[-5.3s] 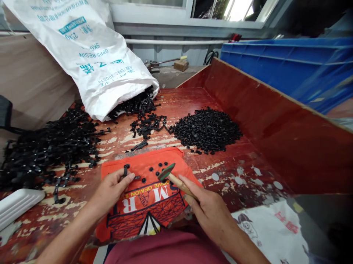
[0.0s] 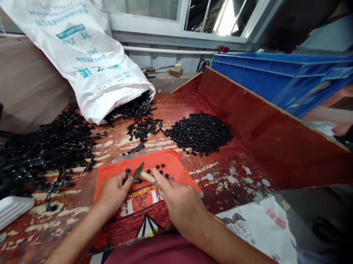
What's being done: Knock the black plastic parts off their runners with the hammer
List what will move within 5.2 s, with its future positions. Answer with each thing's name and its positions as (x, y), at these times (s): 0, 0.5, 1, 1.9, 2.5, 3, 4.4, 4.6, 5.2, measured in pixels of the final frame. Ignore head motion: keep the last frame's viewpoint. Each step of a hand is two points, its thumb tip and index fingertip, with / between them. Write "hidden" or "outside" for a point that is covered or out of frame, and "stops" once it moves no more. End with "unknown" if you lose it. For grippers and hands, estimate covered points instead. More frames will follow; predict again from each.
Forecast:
small hammer with wooden handle: (152, 180) (151, 181) (154, 177) (167, 173) (175, 167) (148, 196) (186, 183) stops
black branched plastic runner: hidden (128, 175) (134, 178) (149, 185) (156, 187) hidden (138, 164) (139, 164) (142, 166)
right hand: (163, 191)/(154, 170) (166, 190)/(155, 169) (166, 188)/(156, 169) (168, 189)/(165, 189) (171, 184)/(169, 183) (157, 197)/(157, 200) (186, 193)/(182, 193) (184, 195)/(181, 196) (184, 194)/(188, 199)

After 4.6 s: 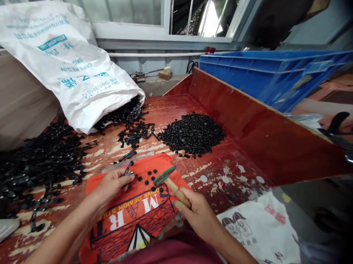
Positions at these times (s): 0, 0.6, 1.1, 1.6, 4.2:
small hammer with wooden handle: (176, 190) (176, 189) (164, 176) (150, 180) (193, 181)
black branched plastic runner: (129, 173) (132, 175) (133, 176) (130, 175) (109, 189)
left hand: (138, 176)/(132, 181) (139, 176)/(133, 183) (140, 177)/(135, 182) (139, 177)/(133, 182) (119, 189)/(113, 188)
right hand: (176, 202)/(174, 203) (176, 201)/(180, 206) (175, 185)/(165, 170) (163, 186)/(156, 170) (144, 177)/(144, 180)

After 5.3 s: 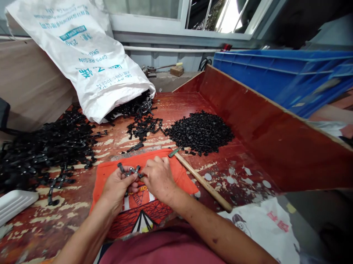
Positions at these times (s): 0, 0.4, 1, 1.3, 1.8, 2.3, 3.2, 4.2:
small hammer with wooden handle: (199, 177) (199, 177) (188, 167) (193, 168) (165, 171) (159, 178) (199, 170) (197, 167)
left hand: (140, 175)/(133, 171) (139, 174)/(133, 171) (139, 174)/(132, 172) (140, 175)/(132, 171) (141, 174)/(132, 172) (140, 174)/(132, 172) (67, 124)/(64, 124) (145, 127)/(147, 127)
right hand: (143, 177)/(143, 178) (145, 175)/(141, 174) (184, 170)/(186, 167) (201, 177)/(200, 176) (182, 191)/(170, 172) (177, 195)/(166, 176) (205, 178)/(199, 169) (201, 175)/(198, 166)

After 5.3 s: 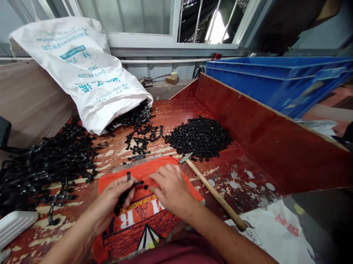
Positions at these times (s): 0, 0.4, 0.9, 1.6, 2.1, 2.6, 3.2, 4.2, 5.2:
small hammer with wooden handle: (210, 188) (210, 188) (210, 188) (210, 188) (196, 171) (205, 176) (171, 186) (161, 189) (191, 189)
black branched plastic runner: (127, 191) (132, 191) (133, 196) (139, 211) (129, 190) (136, 184) (135, 185) (136, 185) (156, 200)
left hand: (136, 179)/(136, 187) (131, 181)/(140, 185) (139, 181)/(138, 191) (145, 203)/(142, 213) (142, 187)/(134, 193) (146, 181)/(135, 191) (145, 182)/(135, 192) (147, 182)/(138, 192) (157, 189)/(153, 204)
right hand: (152, 188)/(151, 181) (195, 184)/(189, 183) (191, 191)/(184, 191) (149, 207)/(141, 207) (191, 182)/(189, 176) (211, 182)/(209, 180) (185, 198)/(170, 180) (175, 205)/(165, 184) (201, 202)/(193, 183)

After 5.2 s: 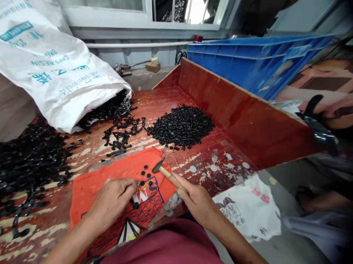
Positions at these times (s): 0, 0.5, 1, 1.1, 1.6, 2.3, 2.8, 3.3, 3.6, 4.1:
small hammer with wooden handle: (171, 178) (171, 177) (163, 179) (164, 178) (157, 186) (141, 182) (165, 174) (180, 179) (180, 182) (173, 180)
black branched plastic runner: (134, 194) (138, 192) (136, 192) (136, 193) (138, 195) (142, 197) (135, 182) (121, 201) (133, 180) (137, 174)
right hand: (181, 189)/(173, 172) (182, 189)/(173, 172) (179, 191)/(167, 173) (178, 190)/(168, 171) (174, 198)/(163, 179) (146, 202)/(147, 197) (154, 184)/(159, 183) (176, 192)/(171, 184) (180, 198)/(173, 189) (176, 197)/(175, 198)

